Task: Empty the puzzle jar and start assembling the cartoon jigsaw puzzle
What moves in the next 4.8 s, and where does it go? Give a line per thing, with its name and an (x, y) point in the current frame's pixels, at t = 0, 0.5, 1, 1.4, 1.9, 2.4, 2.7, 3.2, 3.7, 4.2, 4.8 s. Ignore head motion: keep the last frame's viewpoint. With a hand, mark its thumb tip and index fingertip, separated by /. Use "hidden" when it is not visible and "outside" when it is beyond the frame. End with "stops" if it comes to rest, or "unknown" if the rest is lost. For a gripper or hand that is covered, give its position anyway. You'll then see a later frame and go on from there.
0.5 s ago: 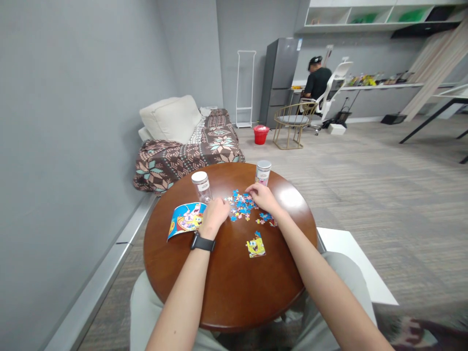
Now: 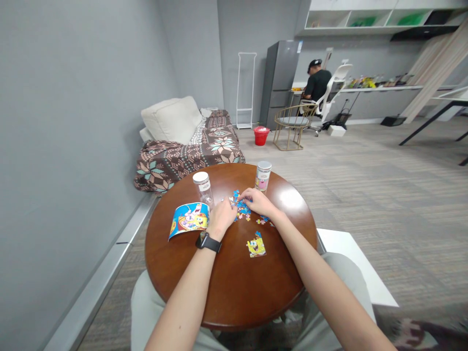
left hand: (235, 207)/(232, 206) (234, 208)/(235, 202) (235, 208)/(232, 206) (236, 208)/(235, 204) (237, 207)/(234, 204) (235, 207)/(235, 203) (235, 207)/(234, 205) (224, 202)/(224, 202) (229, 207)/(230, 206) (227, 203)/(226, 206) (225, 206)/(226, 207)

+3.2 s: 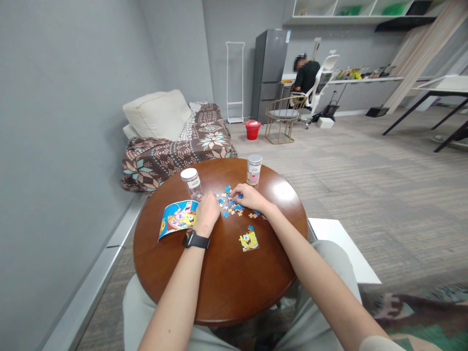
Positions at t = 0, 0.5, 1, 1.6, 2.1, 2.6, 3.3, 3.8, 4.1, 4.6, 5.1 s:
pile of loose puzzle pieces: (233, 206) (233, 206) (233, 206) (233, 206) (233, 206) (233, 206) (232, 206) (232, 206) (234, 208) (241, 207) (243, 208)
left hand: (215, 199)/(216, 199) (221, 204)/(222, 202) (218, 200)/(218, 202) (217, 202)/(218, 203) (217, 202)/(218, 204) (217, 202)/(218, 203) (219, 202)/(224, 198) (219, 203)/(224, 199) (218, 203)/(223, 198) (230, 204)/(218, 201) (232, 204)/(218, 200)
right hand: (235, 199)/(230, 198) (233, 202)/(228, 199) (234, 202)/(228, 200) (234, 200)/(229, 199) (237, 198)/(228, 197) (235, 199)/(228, 200) (228, 199)/(227, 189) (228, 196)/(224, 187) (229, 191)/(225, 189) (243, 182)/(239, 189) (242, 183)/(239, 190)

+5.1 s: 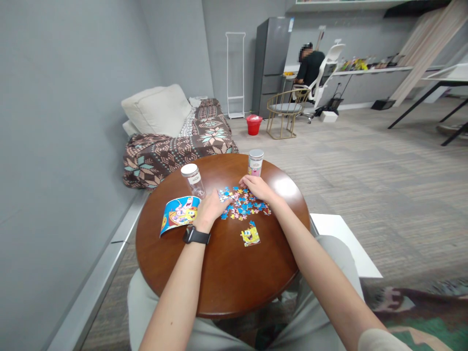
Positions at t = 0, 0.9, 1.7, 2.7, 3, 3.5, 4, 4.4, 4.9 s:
left hand: (233, 199)/(219, 196) (241, 204)/(221, 197) (240, 202)/(222, 197) (258, 210)/(242, 193) (247, 203)/(241, 194) (244, 207)/(245, 210) (244, 207)/(243, 209) (239, 210)/(239, 209) (239, 211)/(240, 212)

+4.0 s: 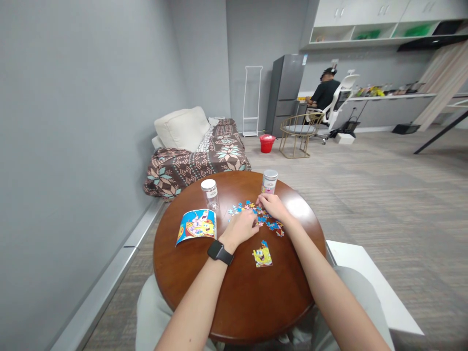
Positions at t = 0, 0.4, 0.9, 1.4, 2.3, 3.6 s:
pink patterned puzzle piece: hidden (251, 225) (252, 225) (249, 208) (240, 207) (249, 211)
left hand: (257, 225)/(256, 227) (252, 228)/(252, 227) (252, 229)/(253, 230) (251, 208)/(249, 209) (241, 204)/(238, 204) (245, 206)/(243, 207)
right hand: (259, 196)/(257, 205) (259, 196)/(257, 205) (258, 197)/(256, 206) (253, 201)/(253, 209) (251, 207)/(253, 213) (253, 218)/(251, 216)

